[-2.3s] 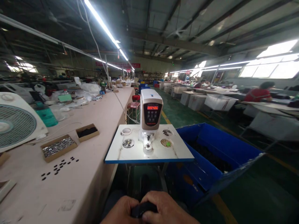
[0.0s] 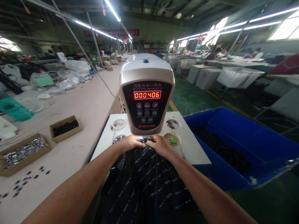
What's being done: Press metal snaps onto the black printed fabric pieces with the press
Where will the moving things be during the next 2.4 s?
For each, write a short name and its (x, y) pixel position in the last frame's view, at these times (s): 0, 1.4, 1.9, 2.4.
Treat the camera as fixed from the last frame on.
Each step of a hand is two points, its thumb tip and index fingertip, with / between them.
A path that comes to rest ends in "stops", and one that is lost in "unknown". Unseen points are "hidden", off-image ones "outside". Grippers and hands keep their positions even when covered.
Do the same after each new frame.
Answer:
black printed fabric piece: (147, 182) (148, 181) (150, 180) (156, 200)
left hand: (146, 147)/(145, 147) (141, 146)/(139, 146) (141, 146)/(139, 146) (145, 169)/(148, 168)
right hand: (146, 142)/(147, 143) (148, 139)/(149, 142) (148, 139)/(149, 141) (155, 174)/(157, 170)

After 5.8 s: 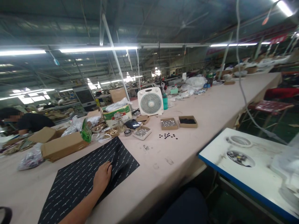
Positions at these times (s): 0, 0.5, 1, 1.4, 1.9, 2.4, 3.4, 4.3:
black printed fabric piece: (86, 179) (99, 190) (157, 208) (158, 214) outside outside outside (174, 217)
left hand: (111, 166)/(111, 164) (134, 192)/(136, 185) (154, 194)/(159, 185) (153, 171)/(158, 168) (169, 202)/(170, 190) (169, 194)/(173, 197) (174, 207)/(177, 206) (175, 204)/(179, 202)

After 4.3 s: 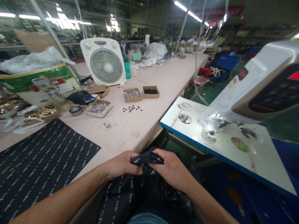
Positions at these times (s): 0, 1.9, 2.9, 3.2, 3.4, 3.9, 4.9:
black printed fabric piece: (143, 187) hidden (163, 215) (164, 218) (163, 218) (163, 222) (162, 204)
small metal snap: hidden (135, 127) (169, 197) (170, 200) (168, 201) (167, 200) hidden
right hand: (150, 162)/(149, 164) (136, 123)/(136, 124) (171, 199)/(170, 188) (173, 203)/(171, 190) (171, 203)/(166, 188) (171, 203)/(163, 193) (171, 212)/(161, 187)

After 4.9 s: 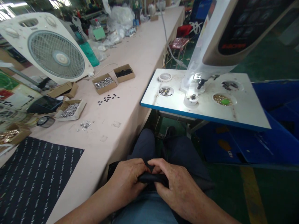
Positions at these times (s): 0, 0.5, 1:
left hand: (145, 178)/(147, 180) (156, 189)/(147, 186) (156, 187)/(148, 184)

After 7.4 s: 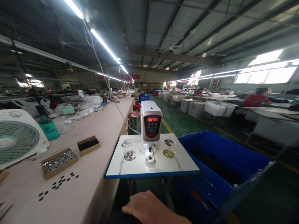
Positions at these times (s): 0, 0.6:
right hand: outside/(125, 212) outside

